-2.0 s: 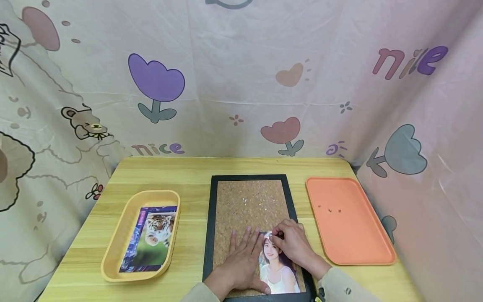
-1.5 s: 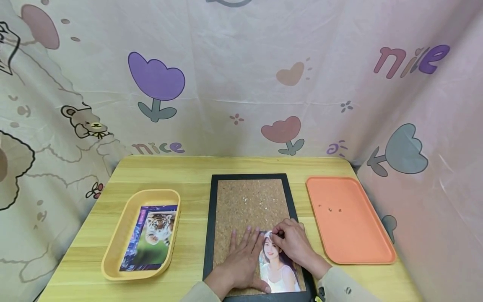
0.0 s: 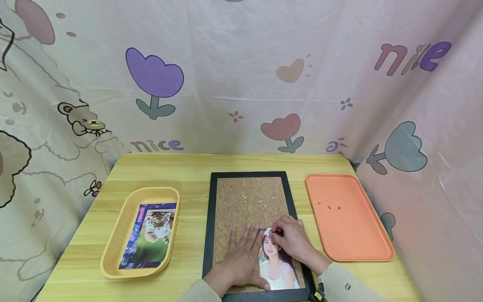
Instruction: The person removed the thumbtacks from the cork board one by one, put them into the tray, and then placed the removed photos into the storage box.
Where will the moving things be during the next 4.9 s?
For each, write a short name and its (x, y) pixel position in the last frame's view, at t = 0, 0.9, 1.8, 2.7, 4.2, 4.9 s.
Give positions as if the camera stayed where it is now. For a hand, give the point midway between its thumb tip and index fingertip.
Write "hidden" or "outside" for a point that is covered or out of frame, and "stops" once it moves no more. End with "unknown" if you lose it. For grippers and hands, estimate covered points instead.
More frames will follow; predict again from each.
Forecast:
small metal thumbtack: (272, 231) (272, 230) hidden hidden (330, 210) (330, 210)
right hand: (268, 237) (270, 237) (298, 219) (331, 211) (290, 231) (283, 249)

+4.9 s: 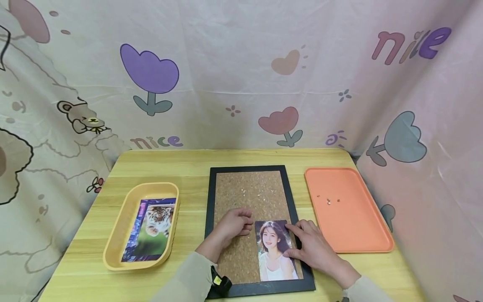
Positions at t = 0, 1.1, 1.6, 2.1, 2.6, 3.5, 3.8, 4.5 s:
portrait photo of a woman: (275, 249) (276, 249) (270, 245) (258, 226) (251, 224) (191, 224) (161, 223) (140, 227)
left hand: (245, 219) (258, 246) (254, 240) (240, 222) (233, 219) (173, 217) (143, 216) (122, 221)

